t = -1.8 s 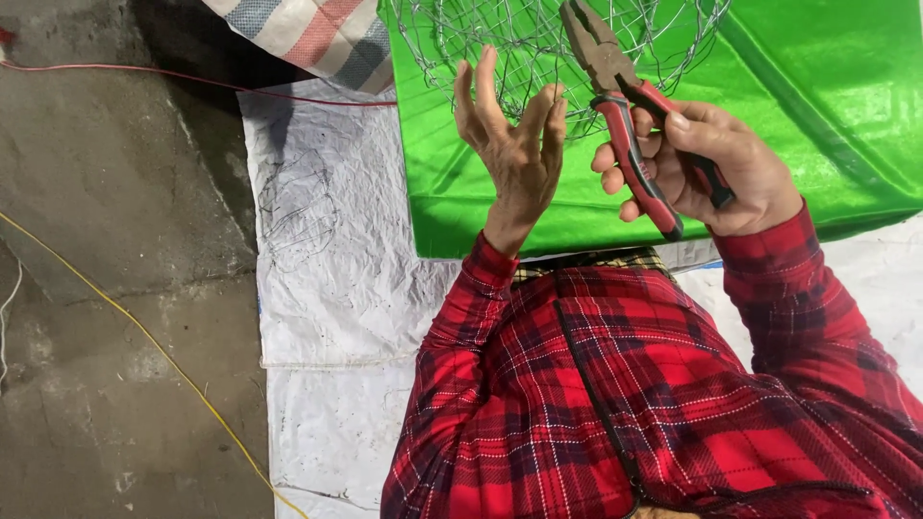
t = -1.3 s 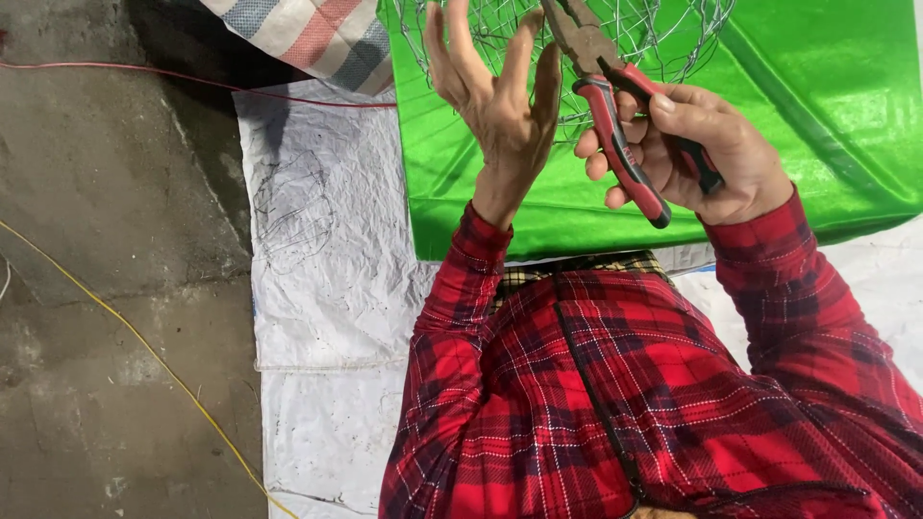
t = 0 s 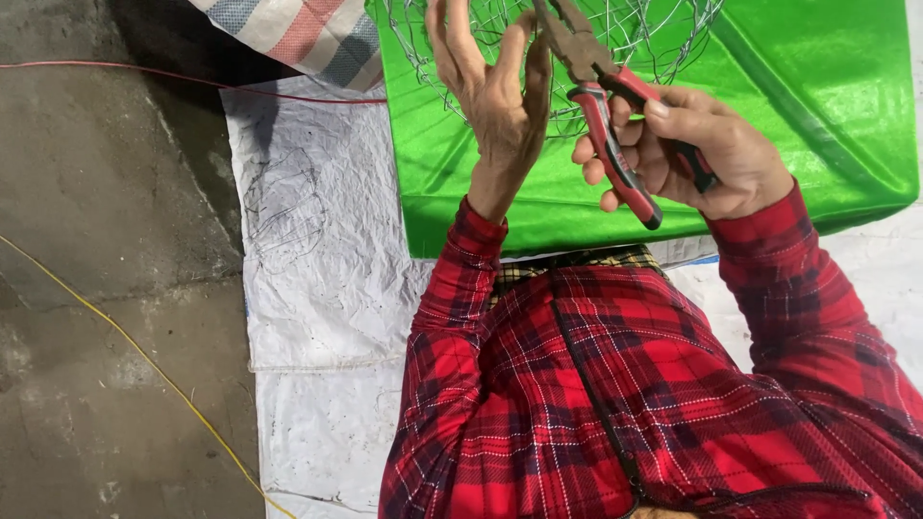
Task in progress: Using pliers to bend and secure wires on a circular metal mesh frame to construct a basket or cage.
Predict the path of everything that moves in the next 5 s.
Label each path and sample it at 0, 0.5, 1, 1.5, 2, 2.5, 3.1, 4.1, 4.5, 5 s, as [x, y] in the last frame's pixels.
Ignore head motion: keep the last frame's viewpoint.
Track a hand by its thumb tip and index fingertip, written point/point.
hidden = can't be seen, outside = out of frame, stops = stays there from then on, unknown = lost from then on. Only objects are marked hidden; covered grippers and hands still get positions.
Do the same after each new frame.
red and black pliers: [596, 75] [611, 122] [570, 103] [570, 91] [567, 93] [551, 36] [559, 35] [543, 85] stops
left hand: [548, 46]/[540, 17] [541, 79]/[534, 64] [522, 72]/[516, 58] [524, 72]/[518, 83] [520, 74]/[513, 67] [529, 32]/[507, 6] [526, 26]/[521, 33] [480, 64]/[468, 42] [481, 64]/[489, 45] [483, 71]/[493, 48]
right hand: [655, 115]/[613, 110] [652, 178]/[617, 161] [617, 154]/[591, 149] [609, 132]/[574, 125] [613, 137]/[571, 129] [604, 80]/[571, 85] [609, 79]/[577, 81] [592, 127]/[546, 120] [595, 119]/[549, 112] [594, 120]/[549, 111]

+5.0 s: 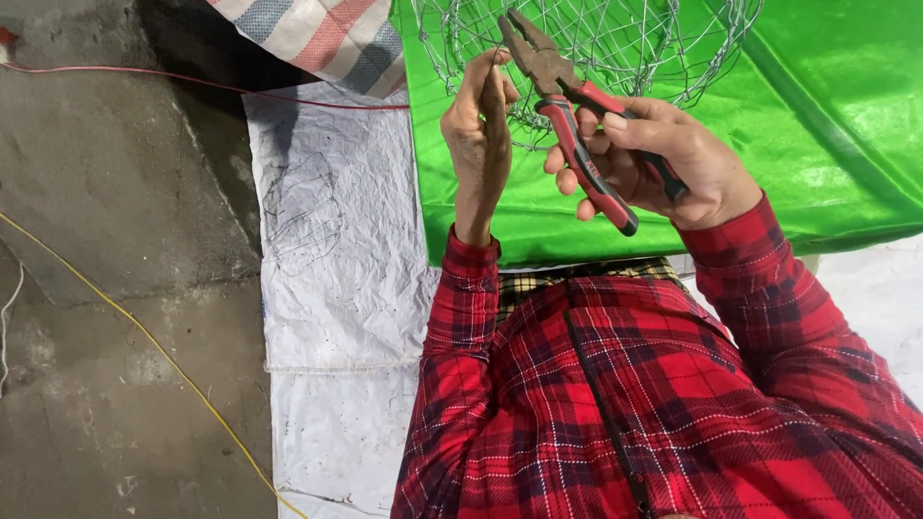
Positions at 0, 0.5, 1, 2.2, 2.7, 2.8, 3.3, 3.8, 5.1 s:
red and black pliers: [558, 85] [559, 86] [592, 136] [542, 126] [549, 127] [558, 138] [532, 126] [536, 129] [585, 134]
round wire mesh basket: [586, 40] [588, 35] [587, 64] [586, 70] [587, 70] [587, 72] [591, 72] [590, 76] [563, 63]
left hand: [500, 77]/[510, 54] [500, 75]/[512, 51] [483, 91]/[475, 70] [497, 97]/[514, 102] [495, 98]/[490, 70] [486, 105]/[480, 85] [490, 95]/[495, 80] [488, 95]/[504, 86] [533, 127]/[522, 106]
right hand: [612, 128]/[566, 118] [591, 131]/[561, 121] [630, 179]/[588, 163] [578, 164]/[549, 162] [592, 168]/[555, 164] [596, 177]/[562, 170] [573, 162]/[547, 163] [566, 157]/[543, 159] [627, 178]/[593, 176]

